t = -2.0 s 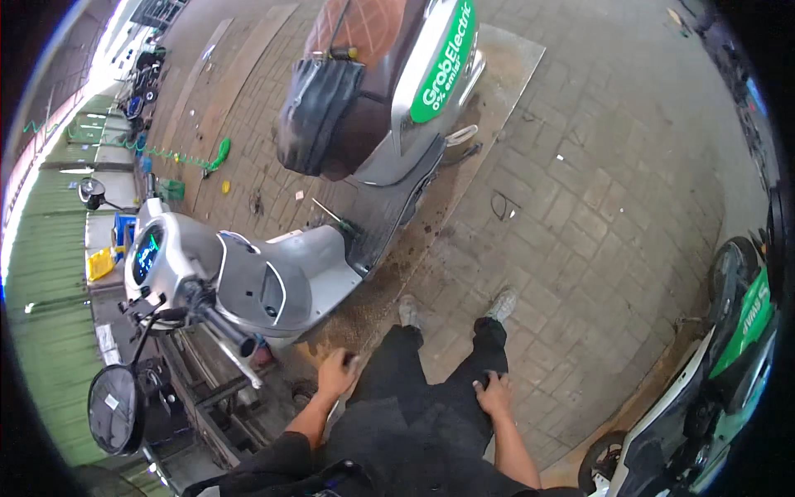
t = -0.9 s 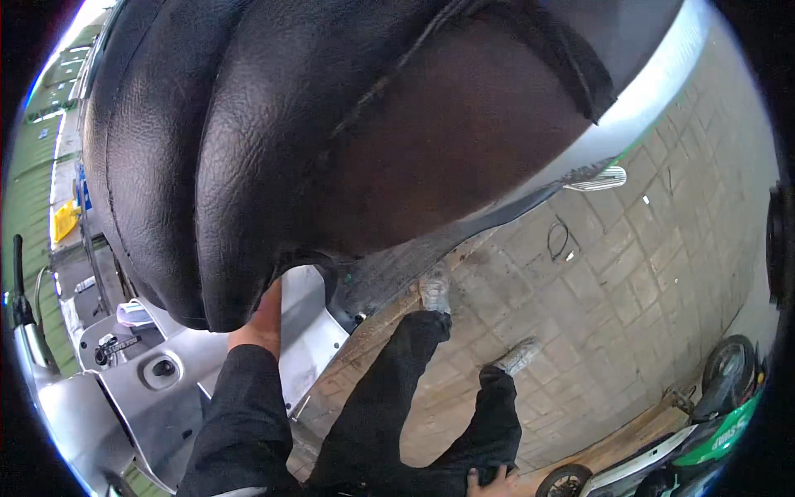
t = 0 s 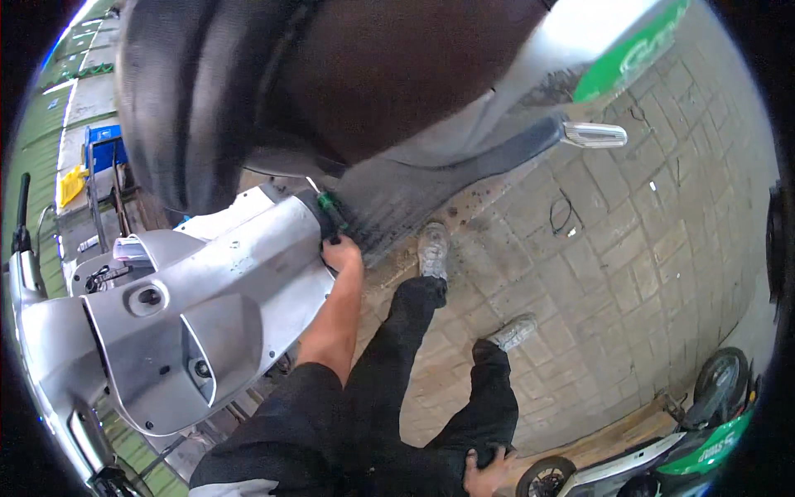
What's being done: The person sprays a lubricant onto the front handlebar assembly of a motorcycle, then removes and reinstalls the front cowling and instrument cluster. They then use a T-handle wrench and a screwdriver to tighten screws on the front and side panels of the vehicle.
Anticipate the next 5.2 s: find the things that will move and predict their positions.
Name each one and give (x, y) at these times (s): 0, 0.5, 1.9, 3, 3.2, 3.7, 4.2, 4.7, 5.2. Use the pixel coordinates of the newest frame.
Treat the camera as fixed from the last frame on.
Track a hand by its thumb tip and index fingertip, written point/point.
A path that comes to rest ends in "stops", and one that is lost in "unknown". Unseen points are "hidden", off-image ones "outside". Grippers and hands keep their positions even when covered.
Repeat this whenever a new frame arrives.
silver scooter handlebar assembly: (52, 354) (52, 354) (52, 354) (46, 326) (47, 328) (53, 352) (58, 362) stops
left hand: (342, 235)/(333, 234) (344, 210)/(337, 221) (107, 442)/(106, 434) unknown
right hand: (469, 453)/(498, 446) (473, 460)/(506, 450) (196, 465)/(197, 450) (101, 377)/(98, 367) (102, 377)/(99, 370) (100, 373)/(97, 364) (101, 376)/(102, 363) stops

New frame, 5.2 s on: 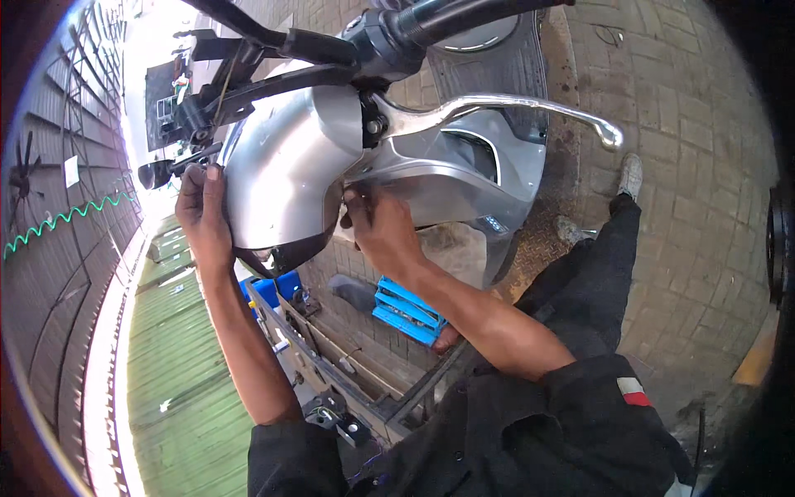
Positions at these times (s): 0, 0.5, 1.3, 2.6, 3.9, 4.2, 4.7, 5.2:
silver scooter handlebar assembly: (289, 171) (286, 172) (288, 171) (289, 172) (281, 139) (285, 150) (274, 140) (268, 147)
left hand: (211, 170)/(217, 172) (221, 171)/(220, 184) (224, 167)/(219, 188) (225, 169)/(224, 186) (251, 216)/(214, 217) (265, 210)/(225, 212) (257, 200)/(220, 204) (225, 196)/(213, 206)
right hand: (353, 194)/(351, 204) (352, 197)/(356, 196) (351, 201)/(351, 204) (448, 277)/(461, 254) outside outside outside unknown

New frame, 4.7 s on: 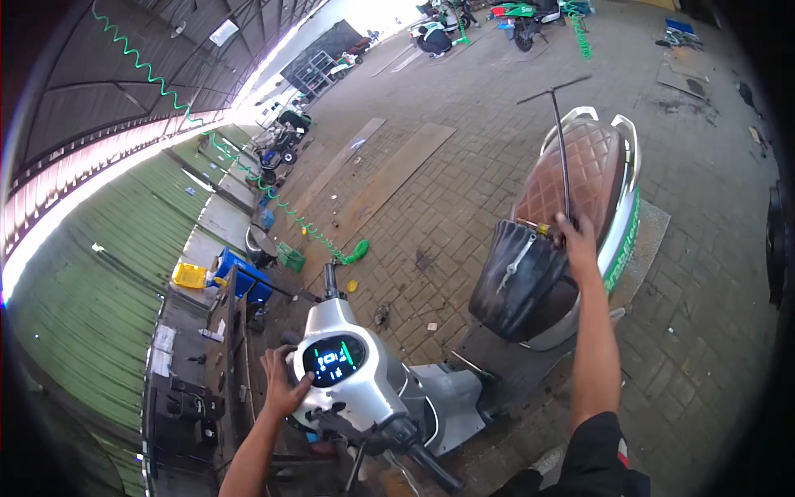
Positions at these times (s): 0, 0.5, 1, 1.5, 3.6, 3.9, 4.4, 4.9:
black T-handle socket wrench: (563, 152) (664, 383) outside (357, 473) (429, 423) (411, 430) (408, 432) (404, 435)
silver scooter handlebar assembly: (345, 367) (340, 375) (387, 408) stops
left hand: (312, 378)/(291, 351) (299, 365)/(288, 355) outside (376, 448)/(391, 450) (375, 430)/(373, 423) (425, 466)/(429, 458) (427, 461)/(425, 460) (426, 457)/(423, 458)
right hand: (560, 211)/(559, 203) (669, 377)/(672, 344) outside (462, 496)/(475, 487) (469, 471)/(460, 469) (465, 472)/(455, 473) (460, 481)/(470, 474) (453, 478)/(464, 472)

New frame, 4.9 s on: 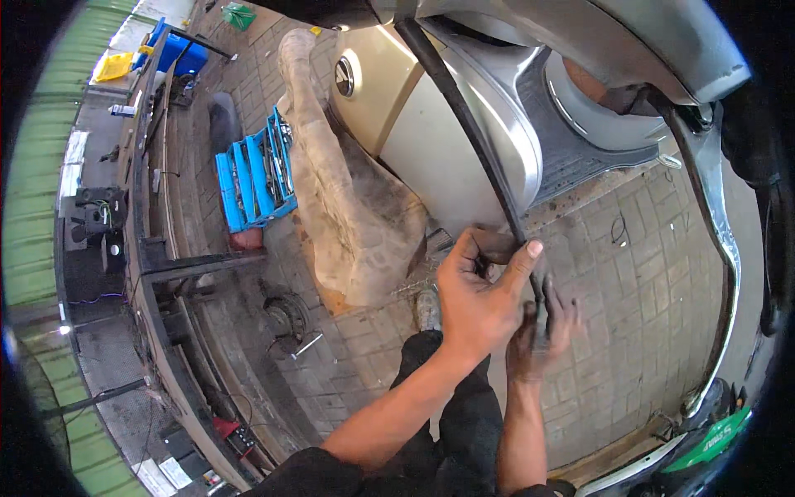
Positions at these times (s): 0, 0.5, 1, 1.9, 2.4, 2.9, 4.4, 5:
black T-handle socket wrench: (492, 174) (489, 168) (481, 174) (481, 162) (480, 165) (463, 201) (165, 230) (165, 84)
left hand: (534, 245)/(516, 246) (544, 267)/(529, 263) (554, 254)/(528, 263) (526, 248)/(514, 252) (519, 244)/(506, 246) (505, 242)/(493, 251) (130, 198)/(133, 191) (142, 57)/(147, 53)
right hand: (533, 301)/(547, 291) (536, 306)/(526, 301) (532, 318)/(581, 302) (545, 297)/(531, 288) (540, 295)/(518, 292) (528, 281)/(503, 287) (222, 264)/(230, 280) (202, 126)/(208, 135)

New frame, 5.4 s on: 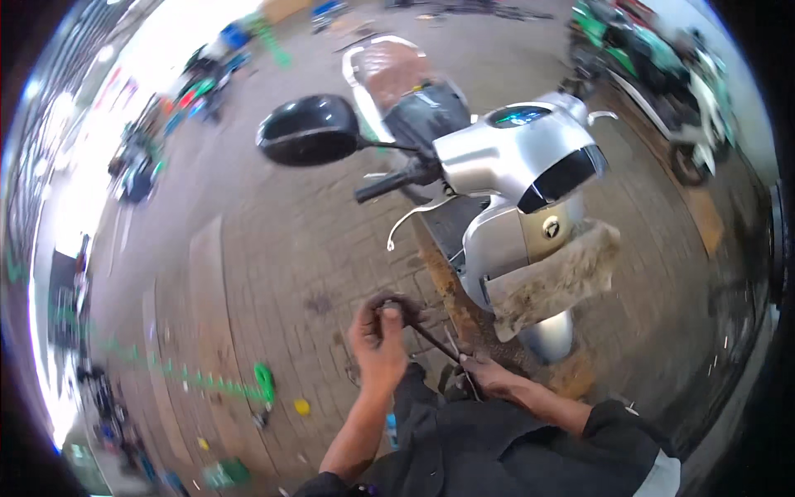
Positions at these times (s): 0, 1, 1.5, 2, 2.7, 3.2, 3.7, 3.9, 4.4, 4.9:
black T-handle socket wrench: (431, 339) (468, 270) (493, 250) (494, 243) (494, 235) (496, 238) (492, 232) (489, 226) (446, 206) (462, 206)
silver scooter handlebar assembly: (522, 155) (522, 155) (522, 155) (522, 155) (522, 155) (522, 155) (522, 155) (522, 155) (501, 124) (477, 109)
left hand: (400, 305)/(403, 297) (524, 227)/(520, 205) (531, 222)/(533, 204) (521, 228)/(524, 208) (461, 275)/(468, 272) (472, 280)/(469, 273) (446, 286)/(454, 271) (410, 236)/(415, 207) (404, 172)/(400, 130) (401, 143)/(392, 123)
right hand: (465, 358)/(460, 370) (433, 307)/(424, 306) (450, 301)/(442, 299) (447, 293)/(439, 292) (441, 291)/(439, 281) (428, 287)/(451, 308) (447, 297)/(439, 289) (444, 288)/(432, 275) (398, 259)/(395, 248) (431, 250)/(421, 242)

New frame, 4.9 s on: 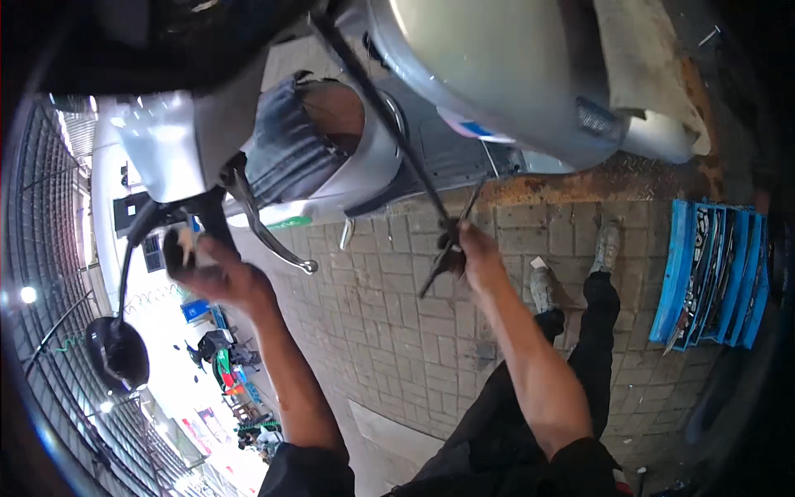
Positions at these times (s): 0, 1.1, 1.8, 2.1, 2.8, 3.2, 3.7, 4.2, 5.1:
black T-handle socket wrench: (397, 139) (408, 119) (420, 118) (428, 112) (396, 131) (337, 156) (320, 106) (342, 77) (383, 88)
left hand: (208, 239)/(181, 243) (454, 137)/(421, 139) (454, 158)/(441, 136) (467, 160)/(457, 141) (429, 153)/(416, 140) (372, 142)/(398, 129) (380, 138)/(402, 99) (355, 101)/(401, 81) (419, 114)/(422, 97)
right hand: (462, 222)/(442, 233) (488, 223)/(489, 198) (503, 194)/(496, 221) (495, 214)/(489, 227) (475, 230)/(457, 244) (450, 255)/(434, 248) (453, 225)/(431, 237) (455, 227)/(443, 218) (472, 205)/(508, 192)

